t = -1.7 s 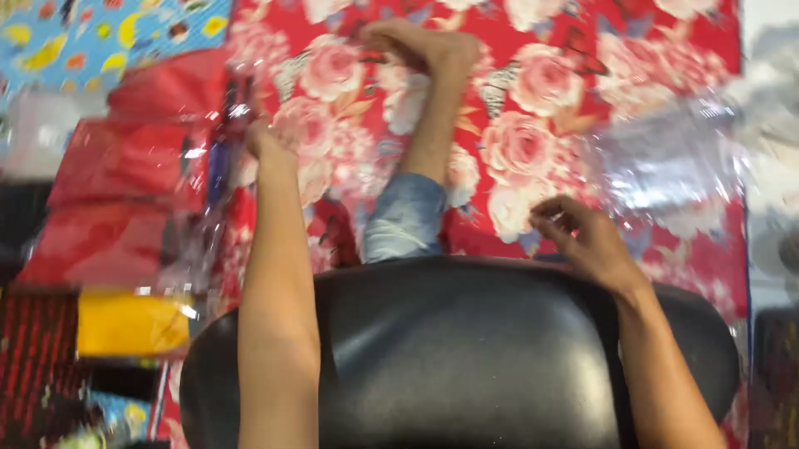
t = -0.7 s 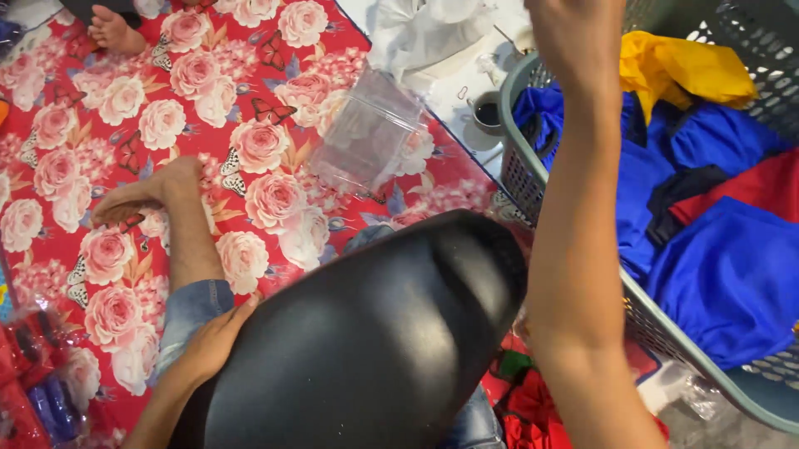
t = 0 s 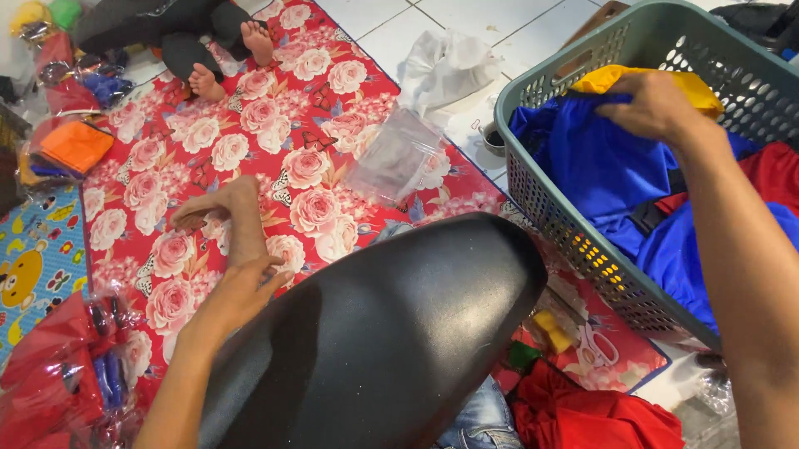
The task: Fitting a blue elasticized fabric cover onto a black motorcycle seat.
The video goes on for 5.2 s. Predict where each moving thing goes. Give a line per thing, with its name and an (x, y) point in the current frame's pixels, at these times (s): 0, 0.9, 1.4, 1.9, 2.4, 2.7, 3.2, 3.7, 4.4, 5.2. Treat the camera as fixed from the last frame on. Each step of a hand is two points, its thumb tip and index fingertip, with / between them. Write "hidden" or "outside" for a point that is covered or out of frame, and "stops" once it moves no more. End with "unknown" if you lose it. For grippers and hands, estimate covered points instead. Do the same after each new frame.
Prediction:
blue elasticized fabric seat cover: (602, 152) hidden hidden (311, 309) (296, 335) (287, 339) (300, 344) (314, 349) stops
left hand: (286, 278)/(280, 269) (244, 314)/(244, 283) (333, 361)/(285, 261) outside/(141, 424) outside outside (273, 428)/(277, 422) (303, 416)/(295, 409) (262, 404)/(276, 437) (294, 428)/(297, 431)

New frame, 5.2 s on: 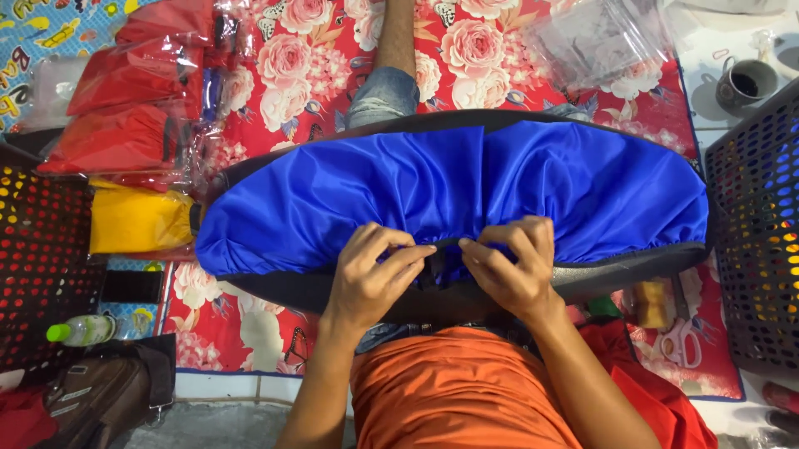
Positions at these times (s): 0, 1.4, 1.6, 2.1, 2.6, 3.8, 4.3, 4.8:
blue elasticized fabric seat cover: (452, 193) (422, 209) (418, 208) (433, 215) (469, 204) (447, 216) (440, 209) (437, 216)
left hand: (422, 247)/(430, 250) (423, 245)/(427, 261) (419, 248)/(424, 264) (422, 252)/(425, 265) (413, 224)/(409, 246) unknown
right hand: (462, 244)/(463, 246) (496, 236)/(496, 248) (532, 232)/(530, 249) (583, 228)/(579, 242) (522, 235)/(517, 254) (517, 254)/(526, 270) (520, 255)/(534, 268) (519, 254)/(533, 263)

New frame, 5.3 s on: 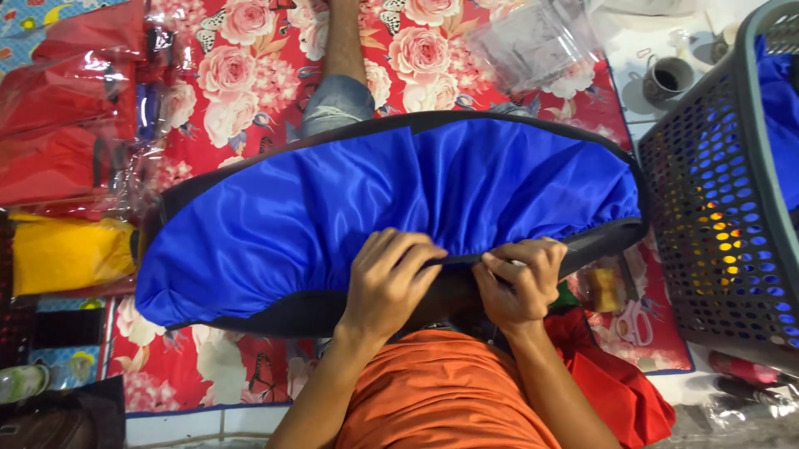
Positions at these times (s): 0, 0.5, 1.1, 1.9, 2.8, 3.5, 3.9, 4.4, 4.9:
blue elasticized fabric seat cover: (393, 206) (384, 222) (379, 222) (386, 222) (364, 236) stops
left hand: (444, 253)/(443, 255) (370, 268)/(377, 281) (398, 284)/(401, 276) (401, 277)/(402, 270) (415, 287)/(418, 287) (363, 262)/(371, 274) (385, 265)/(390, 271) (378, 271)/(377, 286) (401, 300)/(407, 293)
right hand: (484, 244)/(483, 257) (500, 252)/(503, 267) (466, 265)/(462, 254) (475, 270)/(473, 262) (489, 267)/(491, 271) (512, 251)/(509, 261) (496, 260)/(498, 267) (507, 266)/(522, 293) (478, 289)/(470, 275)

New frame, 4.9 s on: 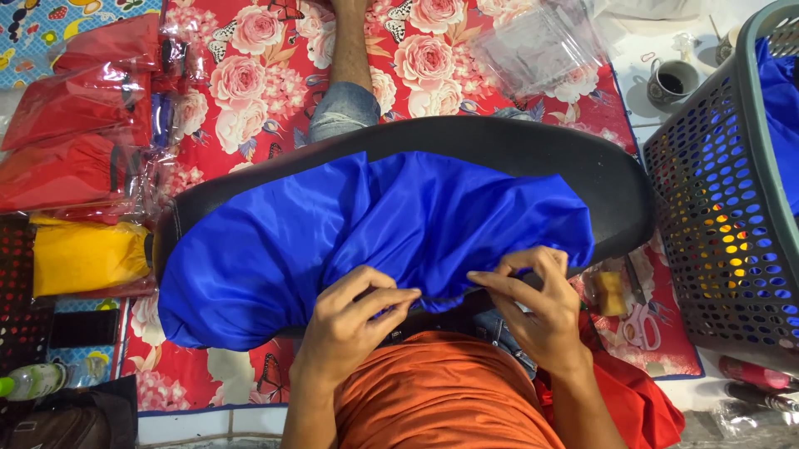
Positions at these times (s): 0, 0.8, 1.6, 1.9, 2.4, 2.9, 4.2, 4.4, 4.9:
blue elasticized fabric seat cover: (375, 239) (366, 241) (361, 243) (356, 245) (357, 245) (360, 246) (382, 254) (381, 256) (361, 258)
left hand: (406, 300)/(412, 293) (432, 274)/(431, 286) (395, 276)/(390, 289) (429, 289)/(430, 277) (397, 263)/(401, 274) (386, 269)/(394, 280) (375, 264)/(373, 275) (351, 262)/(346, 275) (418, 314)/(422, 289)
right hand: (482, 290)/(474, 276) (490, 266)/(493, 274) (585, 252)/(590, 266) (511, 272)/(508, 251) (534, 258)/(537, 285) (529, 270)/(539, 285) (552, 253)/(560, 267) (555, 257)/(565, 256) (499, 305)/(490, 287)

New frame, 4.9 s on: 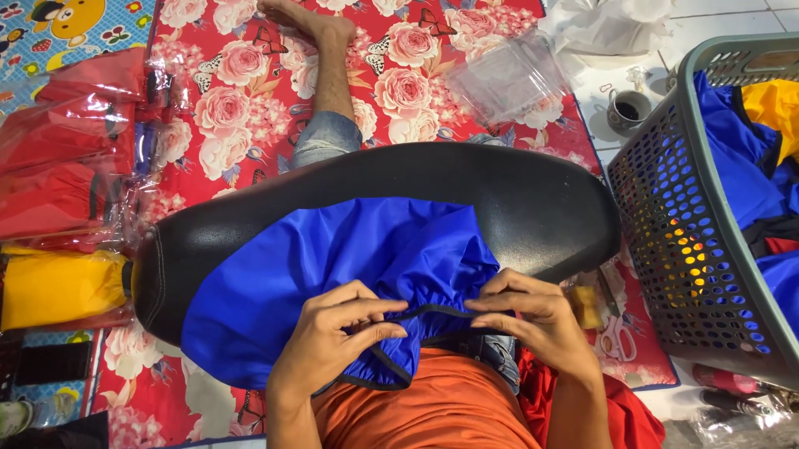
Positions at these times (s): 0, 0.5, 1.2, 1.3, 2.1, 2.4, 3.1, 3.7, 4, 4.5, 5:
blue elasticized fabric seat cover: (343, 281) (354, 281) (350, 277) (351, 274) (339, 272) (343, 266) (504, 224) (401, 291) (412, 294) (426, 290) (426, 287)
left hand: (401, 335)/(405, 311) (358, 282)/(366, 300) (376, 326)/(387, 331) (402, 365)/(400, 362) (418, 277)/(426, 273) (385, 266)/(382, 267) (478, 295)/(463, 292) (312, 295)/(303, 296) (326, 306)/(322, 299) (335, 301)/(327, 300) (366, 312)/(359, 292)
right hand: (479, 325)/(470, 307) (518, 273)/(516, 302) (507, 288)/(522, 306) (513, 283)/(526, 300) (478, 295)/(499, 310) (504, 275)/(514, 298) unknown

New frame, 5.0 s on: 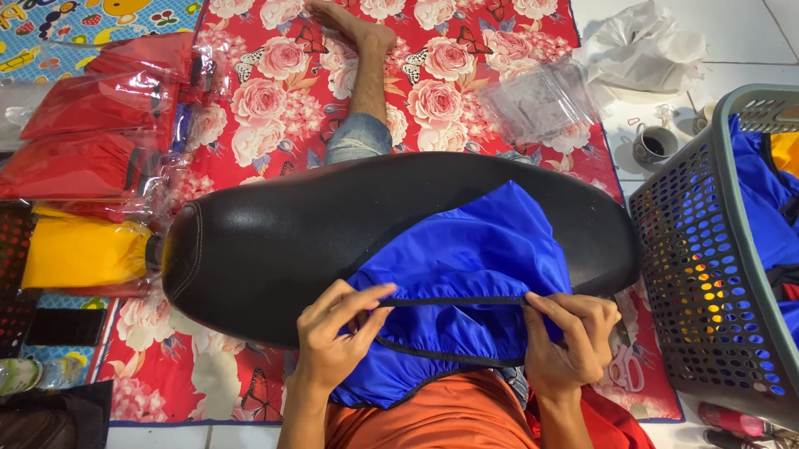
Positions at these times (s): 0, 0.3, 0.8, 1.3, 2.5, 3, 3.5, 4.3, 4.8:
blue elasticized fabric seat cover: (452, 289) (452, 290) (447, 288) (445, 290) (457, 275) (446, 282) (439, 285) (435, 286) (431, 283)
left hand: (390, 308)/(389, 286) (392, 307)/(391, 306) (352, 300)/(358, 311) (345, 295)/(347, 306) (402, 288)/(399, 292) (332, 293)/(332, 298) (375, 314)/(384, 297) (365, 308)/(365, 302) (331, 291)/(334, 298)
right hand: (523, 298)/(531, 297) (496, 307)/(500, 298) (512, 310)/(510, 314) (493, 307)/(496, 307) (584, 258)/(594, 275) (548, 295)/(553, 307) (483, 322)/(489, 305) (499, 317)/(494, 312) (509, 301)/(521, 313)

